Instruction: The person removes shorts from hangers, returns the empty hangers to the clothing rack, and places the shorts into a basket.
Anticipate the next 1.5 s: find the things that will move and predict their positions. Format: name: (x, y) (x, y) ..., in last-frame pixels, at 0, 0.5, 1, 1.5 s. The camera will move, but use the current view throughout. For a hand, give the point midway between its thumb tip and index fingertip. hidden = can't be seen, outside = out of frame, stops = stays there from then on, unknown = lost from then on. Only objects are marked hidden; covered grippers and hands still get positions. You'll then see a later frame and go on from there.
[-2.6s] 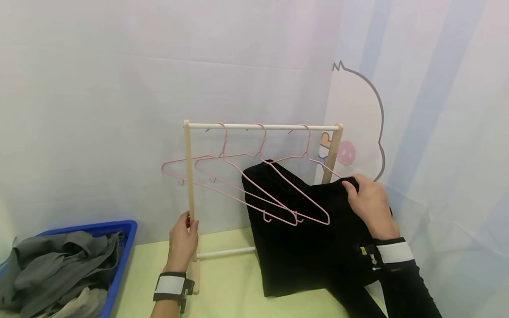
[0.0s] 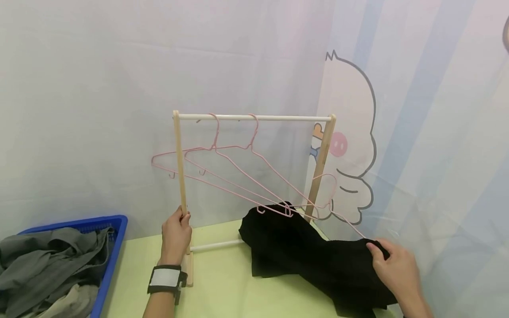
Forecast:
black shorts: (318, 261) (322, 269) (322, 273) (297, 270)
pink wire hanger: (324, 230) (333, 242) (329, 246) (299, 238)
left hand: (194, 213) (194, 212) (193, 211) (198, 203)
right hand: (371, 246) (380, 259) (376, 255) (348, 237)

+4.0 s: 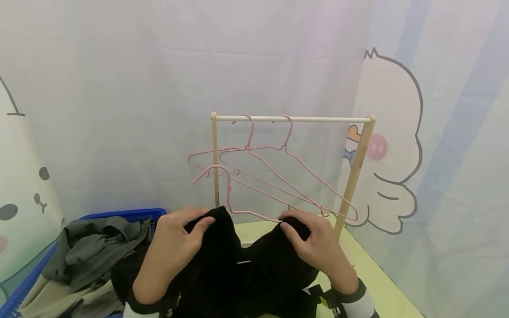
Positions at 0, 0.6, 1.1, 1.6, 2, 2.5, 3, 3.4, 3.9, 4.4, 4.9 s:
black shorts: (235, 279) (235, 278) (230, 275) (217, 273) (223, 275) (226, 276) (221, 276) (220, 277) (215, 279) (226, 286) (235, 291)
pink wire hanger: (231, 231) (233, 233) (227, 230) (221, 229) (235, 235) (242, 235) (287, 221) (326, 218) (346, 218) stops
left hand: (217, 216) (220, 218) (210, 216) (207, 216) (220, 220) (226, 222) (216, 221) (213, 224) (206, 225) (229, 234) (225, 226)
right hand: (283, 222) (277, 225) (296, 231) (303, 235) (281, 230) (282, 229) (326, 218) (364, 221) (390, 223) stops

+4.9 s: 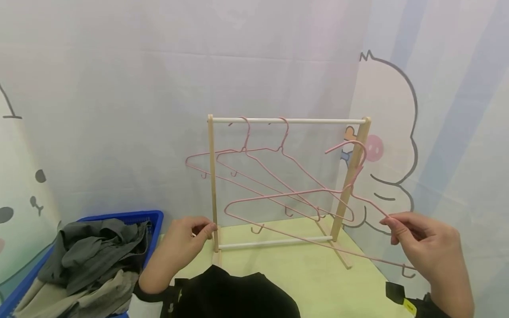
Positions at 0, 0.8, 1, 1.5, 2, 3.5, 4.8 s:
pink wire hanger: (345, 216) (348, 217) (343, 219) (354, 215) hidden (329, 175) (325, 175)
left hand: (221, 227) (219, 194) (223, 195) (222, 198) (222, 199) (222, 200) (211, 206)
right hand: (387, 221) (391, 224) (390, 224) (400, 224) unknown

